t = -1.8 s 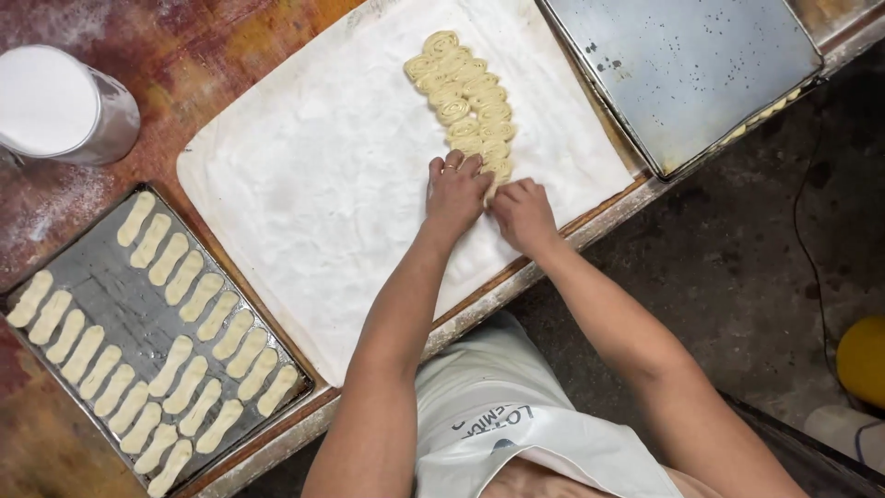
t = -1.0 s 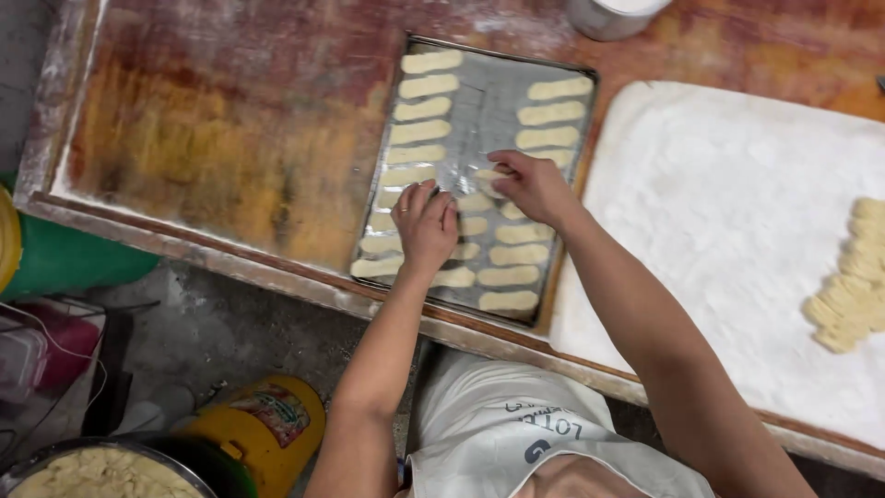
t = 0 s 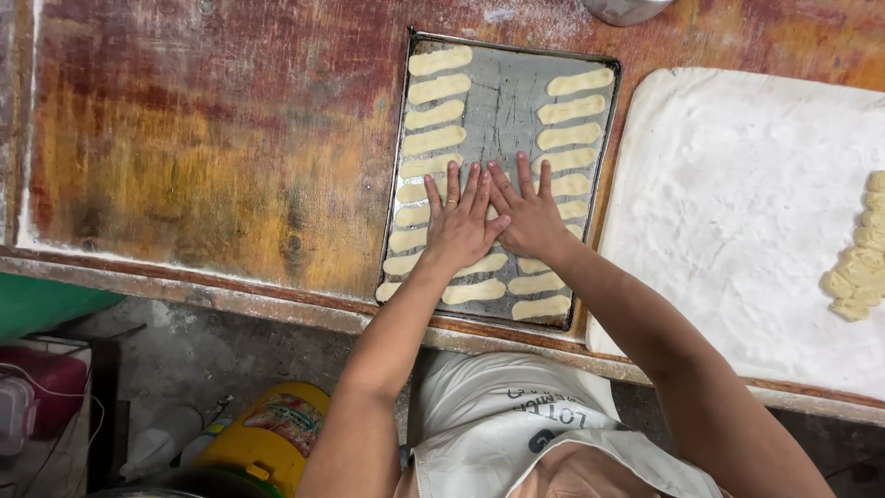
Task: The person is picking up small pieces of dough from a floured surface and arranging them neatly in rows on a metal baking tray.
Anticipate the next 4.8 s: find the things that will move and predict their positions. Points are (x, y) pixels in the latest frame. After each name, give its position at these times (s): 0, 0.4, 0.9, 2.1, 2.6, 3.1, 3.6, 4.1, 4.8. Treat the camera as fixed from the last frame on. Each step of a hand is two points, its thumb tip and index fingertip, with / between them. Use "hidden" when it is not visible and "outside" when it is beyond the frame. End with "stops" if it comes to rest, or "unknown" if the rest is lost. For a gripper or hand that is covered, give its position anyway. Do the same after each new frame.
small pale dough piece: (491, 205) (491, 215) (495, 186) stops
small pale dough piece: hidden hidden hidden hidden hidden hidden (864, 310) (819, 317) (496, 139)
left hand: (512, 217)/(487, 176) (508, 225)/(482, 186) (719, 261)/(725, 247) (472, 174)/(468, 158) (499, 169)/(489, 141) (518, 196)/(491, 161) (749, 265)/(753, 250) (842, 288)/(855, 287) (466, 151)/(465, 143)
right hand: (491, 222)/(485, 177) (493, 225)/(502, 177) (771, 292)/(775, 285) (507, 152)/(503, 136) (497, 178)/(500, 153) (504, 203)/(512, 156) (773, 299)/(775, 295) (798, 317)/(801, 317) (509, 119)/(506, 111)

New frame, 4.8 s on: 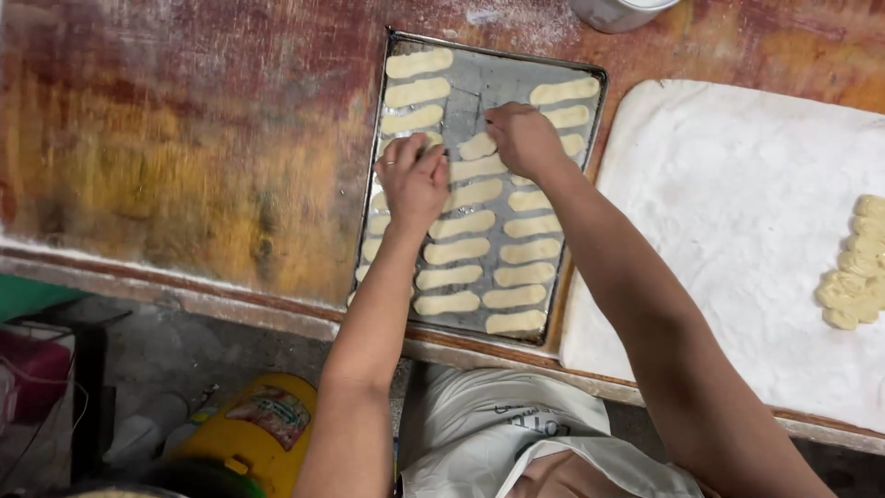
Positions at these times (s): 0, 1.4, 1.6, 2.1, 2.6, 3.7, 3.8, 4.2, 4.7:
small pale dough piece: hidden hidden hidden (822, 303) (770, 284) (479, 117) (480, 116) (482, 114) (466, 121)
left hand: (442, 159)/(442, 151) (494, 183)/(465, 142) (500, 172)/(473, 131) (822, 305)/(841, 293) (772, 253)/(785, 242) (476, 120)/(470, 120) (475, 117)/(471, 115) (507, 145)/(475, 105) (484, 146)/(457, 111)
right hand: (490, 126)/(487, 117) (483, 185)/(493, 135) (542, 245)/(555, 199) (814, 315)/(830, 306) (774, 293)/(778, 291) (484, 116)/(494, 117) (488, 116)/(495, 114) (486, 152)/(488, 104) (471, 162)/(473, 114)

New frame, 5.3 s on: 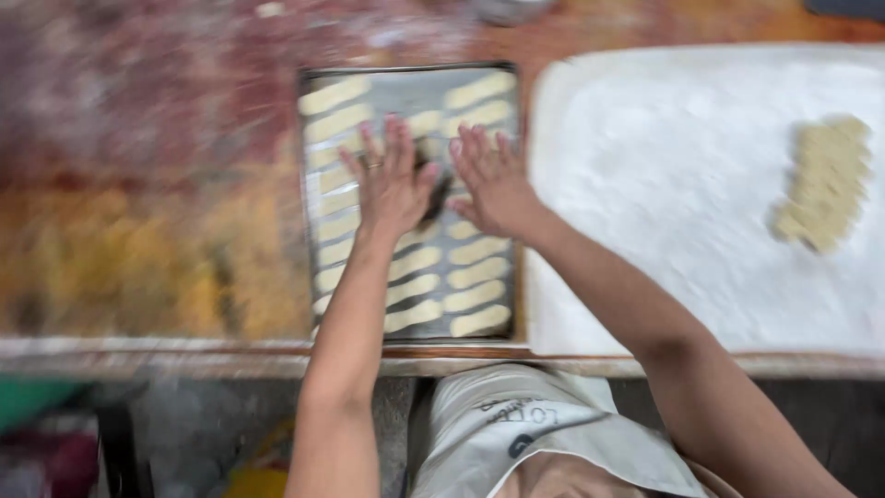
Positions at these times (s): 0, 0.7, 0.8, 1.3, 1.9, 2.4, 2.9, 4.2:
small pale dough piece: hidden (739, 243) (723, 251) (560, 189) (406, 112) stops
left hand: (434, 166)/(405, 128) (745, 249)/(739, 248) (730, 256)/(729, 252) (560, 202)/(553, 175) (385, 114)/(385, 101) (406, 125)/(385, 89) (407, 141)/(379, 102) (709, 211)/(713, 208)
right hand: (451, 204)/(454, 145) (797, 229)/(787, 222) (814, 227)/(806, 223) (577, 198)/(572, 181) (415, 104)/(407, 89) (397, 140)/(389, 96) (405, 149)/(408, 94) (793, 189)/(781, 170)

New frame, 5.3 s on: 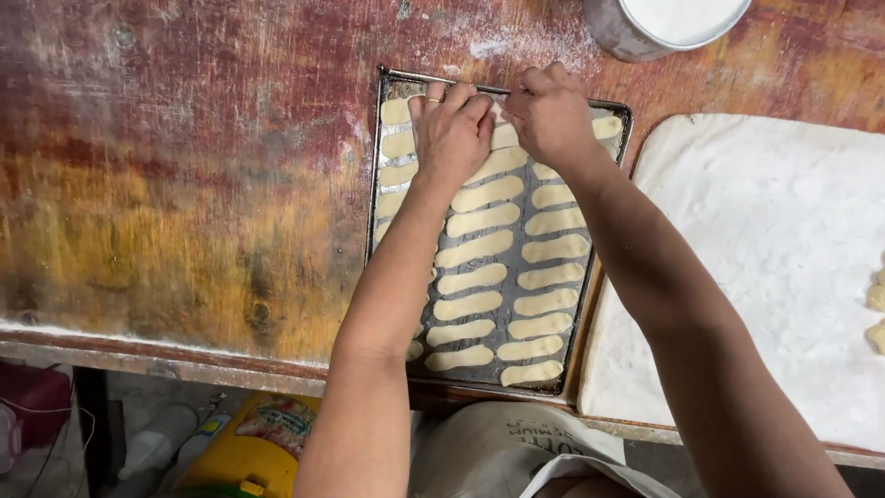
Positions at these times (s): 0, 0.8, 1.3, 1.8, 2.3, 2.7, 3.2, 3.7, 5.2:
metal baking tray with dark rim: (492, 238) (492, 238) (492, 238) (488, 240) (391, 259) (174, 204) (110, 190) stops
small pale dough piece: (498, 111) (496, 107) (90, 96) stops
left hand: (493, 116)/(489, 103) (513, 159)/(487, 100) (437, 177)/(394, 124) (369, 291)/(370, 293) (265, 325)/(274, 320) (148, 392)/(131, 383) (280, 346)/(262, 322) (605, 353)/(620, 341) outside
right hand: (506, 112)/(515, 111) (493, 159)/(507, 97) (536, 169)/(545, 101) (561, 319)/(585, 278) (497, 283)/(496, 263) (278, 256)/(283, 229) (301, 307)/(291, 277) (640, 381)/(649, 352) outside

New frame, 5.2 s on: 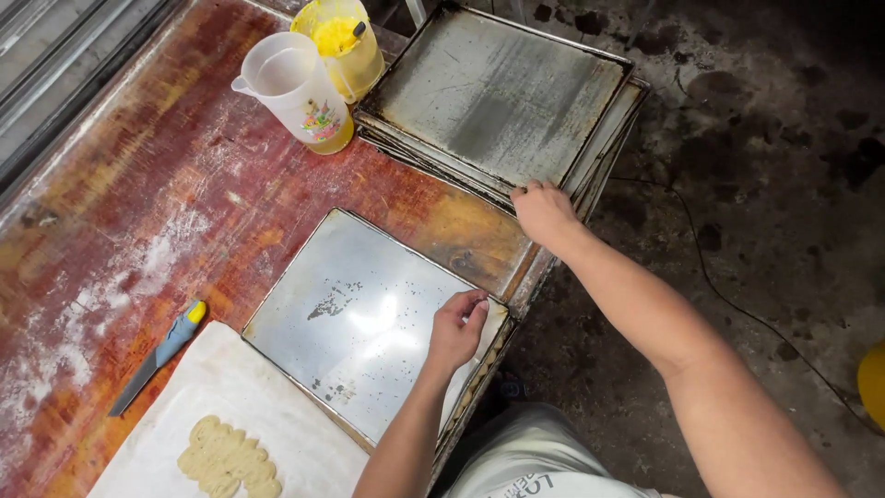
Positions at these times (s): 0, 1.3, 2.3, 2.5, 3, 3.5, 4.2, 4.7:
dark stained metal baking tray: (498, 100) (250, 470) outside outside stops
small pale dough piece: hidden hidden hidden hidden hidden (277, 480) outside outside
left hand: (485, 304)/(486, 296) outside outside outside outside outside outside/(276, 492) outside
right hand: (525, 210)/(522, 198) (351, 445)/(365, 402) outside outside outside outside/(283, 496) outside (293, 476)/(284, 477)

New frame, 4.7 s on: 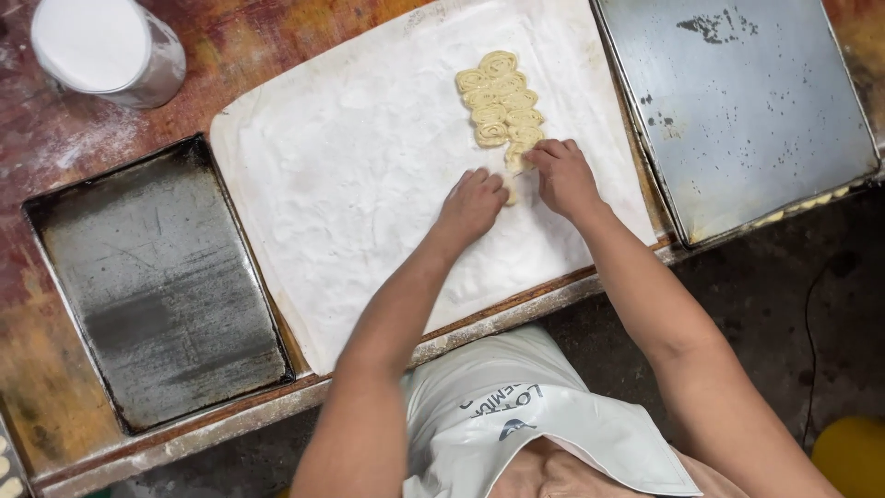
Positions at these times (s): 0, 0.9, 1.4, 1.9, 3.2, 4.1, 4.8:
small pale dough piece: (507, 195) (254, 360) (254, 369) stops
small pale dough piece: hidden hidden hidden (428, 242) (522, 139) (124, 412) (159, 400)
left hand: (502, 196)/(503, 198) (256, 363)/(241, 348) (254, 377)/(246, 367) (254, 379)/(246, 373) (516, 148)/(525, 131) (200, 352)/(199, 347) (246, 351)/(238, 346)
right hand: (540, 165)/(527, 160) (265, 354)/(261, 342) (258, 370)/(263, 359) (261, 372)/(264, 363) (516, 159)/(521, 156) (226, 345)/(219, 336) (252, 342)/(259, 335)

